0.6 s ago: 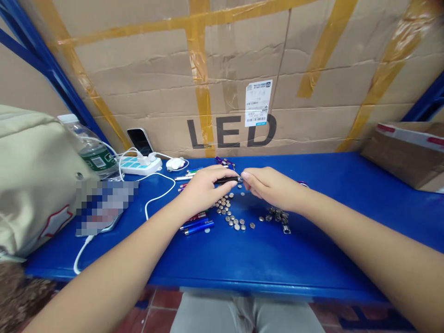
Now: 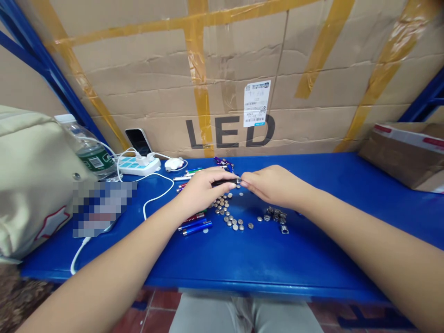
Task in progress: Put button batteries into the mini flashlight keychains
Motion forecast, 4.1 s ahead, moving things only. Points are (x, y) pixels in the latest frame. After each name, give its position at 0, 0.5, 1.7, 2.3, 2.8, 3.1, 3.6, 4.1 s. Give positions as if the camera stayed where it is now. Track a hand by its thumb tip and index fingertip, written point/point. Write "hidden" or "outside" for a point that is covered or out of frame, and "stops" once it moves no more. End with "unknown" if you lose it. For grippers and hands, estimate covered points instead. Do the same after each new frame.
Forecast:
metal carabiner clip: hidden hidden hidden hidden (295, 178) (261, 189) (251, 193) (250, 190)
left hand: (233, 184)/(241, 179) (235, 183)/(242, 178) (231, 178)/(236, 172) (233, 182)/(238, 176) (232, 183)/(238, 177) (236, 179)/(240, 174) (242, 189)/(241, 189) (238, 181)/(240, 182)
right hand: (242, 184)/(250, 190) (238, 176)/(248, 195) (280, 186)/(291, 187) (293, 190)/(297, 191) (298, 184)/(301, 186) (270, 193)/(271, 193) (248, 194)/(253, 196) (242, 185)/(256, 204)

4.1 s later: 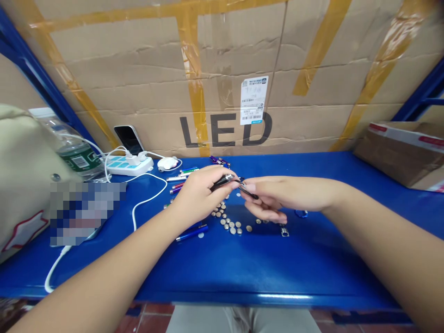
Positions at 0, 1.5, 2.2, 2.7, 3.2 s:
metal carabiner clip: (248, 191) (233, 183) (234, 180) stops
left hand: (236, 181)/(238, 183) (225, 179)/(232, 181) (232, 188)/(233, 183) (229, 186)/(233, 181) (228, 185)/(233, 178)
right hand: (240, 186)/(255, 207) (234, 185)/(244, 197) (236, 184)/(243, 184) stops

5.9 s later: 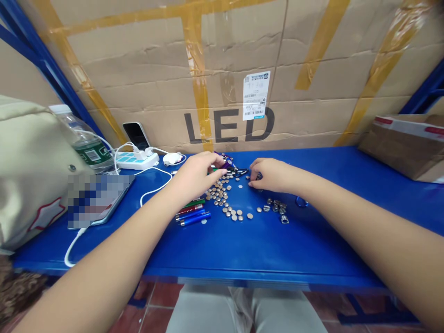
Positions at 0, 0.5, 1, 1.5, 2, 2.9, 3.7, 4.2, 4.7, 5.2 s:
purple mini flashlight: (223, 166) (220, 171) (220, 172) (220, 171) (219, 186) (222, 189) (219, 196) stops
left hand: (225, 170)/(224, 168) (226, 177)/(225, 176) (226, 177)/(225, 175) (226, 176)/(225, 174) (226, 200)/(228, 197) (230, 203)/(227, 202) (230, 209)/(235, 212) (229, 211)/(234, 211) (229, 209)/(233, 211) (229, 208)/(230, 210)
right hand: (251, 181)/(254, 182) (247, 181)/(247, 183) (251, 193)/(250, 192) (247, 193)/(247, 193) (260, 207)/(258, 206) (252, 203)/(251, 203) (255, 200)/(250, 201) (248, 195)/(247, 199) (242, 180)/(235, 182) (246, 183)/(244, 184)

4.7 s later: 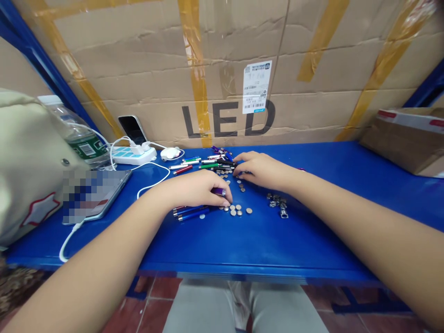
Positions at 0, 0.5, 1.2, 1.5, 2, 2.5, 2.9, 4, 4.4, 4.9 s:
purple mini flashlight: (218, 191) (218, 189) (221, 187) (219, 191) (220, 188) (218, 188) (209, 174) (211, 183) stops
left hand: (228, 204)/(232, 206) (227, 203)/(229, 204) (228, 199)/(227, 198) (229, 207)/(228, 203) (226, 201)/(225, 199) (226, 203)/(225, 201) (218, 185)/(218, 185) (215, 194)/(215, 192) stops
right hand: (241, 174)/(234, 177) (246, 178)/(244, 179) (243, 180)/(245, 182) (242, 203)/(241, 200) (238, 212)/(237, 212) (241, 206)/(240, 209) (238, 202)/(241, 204) (235, 189)/(229, 191) (236, 188)/(234, 189) (230, 194)/(227, 195)

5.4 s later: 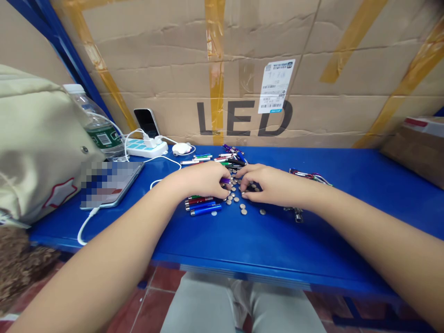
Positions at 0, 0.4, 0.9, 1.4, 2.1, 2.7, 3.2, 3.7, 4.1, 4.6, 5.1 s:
purple mini flashlight: (224, 181) (226, 181) (225, 177) (223, 175) (222, 182) (218, 176) (221, 173) (224, 176) (223, 176) (225, 176) (219, 166)
left hand: (225, 194)/(223, 191) (228, 191)/(221, 192) (229, 185)/(220, 190) (226, 186)/(223, 187) (231, 194)/(225, 195) (223, 188)/(221, 187) (226, 181)/(224, 181) (230, 184)/(223, 184) (229, 183)/(224, 182) (231, 184)/(227, 183) (230, 171)/(227, 174)
right hand: (245, 194)/(242, 196) (247, 193)/(247, 195) (239, 194)/(234, 194) (239, 195)/(235, 198) (243, 194)/(242, 197) (239, 186)/(232, 189) (241, 187)/(235, 188) (244, 189)/(239, 191) (246, 190)/(241, 189) (246, 188)/(242, 194) (244, 177)/(236, 177)

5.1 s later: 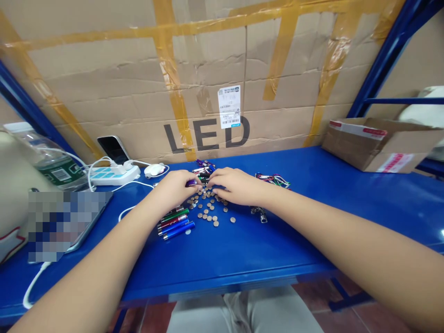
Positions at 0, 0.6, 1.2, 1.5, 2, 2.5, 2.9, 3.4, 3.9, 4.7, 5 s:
purple mini flashlight: (191, 183) (196, 189) (198, 188) (193, 187) (185, 190) (191, 193) (196, 193) (196, 192) (192, 170) (187, 189) (188, 188)
left hand: (202, 187)/(201, 189) (202, 194)/(206, 194) (205, 195)/(205, 194) (202, 193)/(200, 195) (193, 199)/(194, 202) (199, 203)/(196, 203) (203, 203)/(200, 202) (203, 200)/(198, 201) (199, 171)/(204, 171) (196, 198)/(188, 199) (197, 196)/(188, 197)
right hand: (215, 190)/(209, 191) (217, 193)/(214, 195) (218, 195)/(213, 196) (216, 196)/(213, 197) (219, 199)/(218, 199) (221, 199)/(219, 201) (217, 190)/(217, 192) (220, 186)/(219, 189) (224, 196)/(219, 196) stops

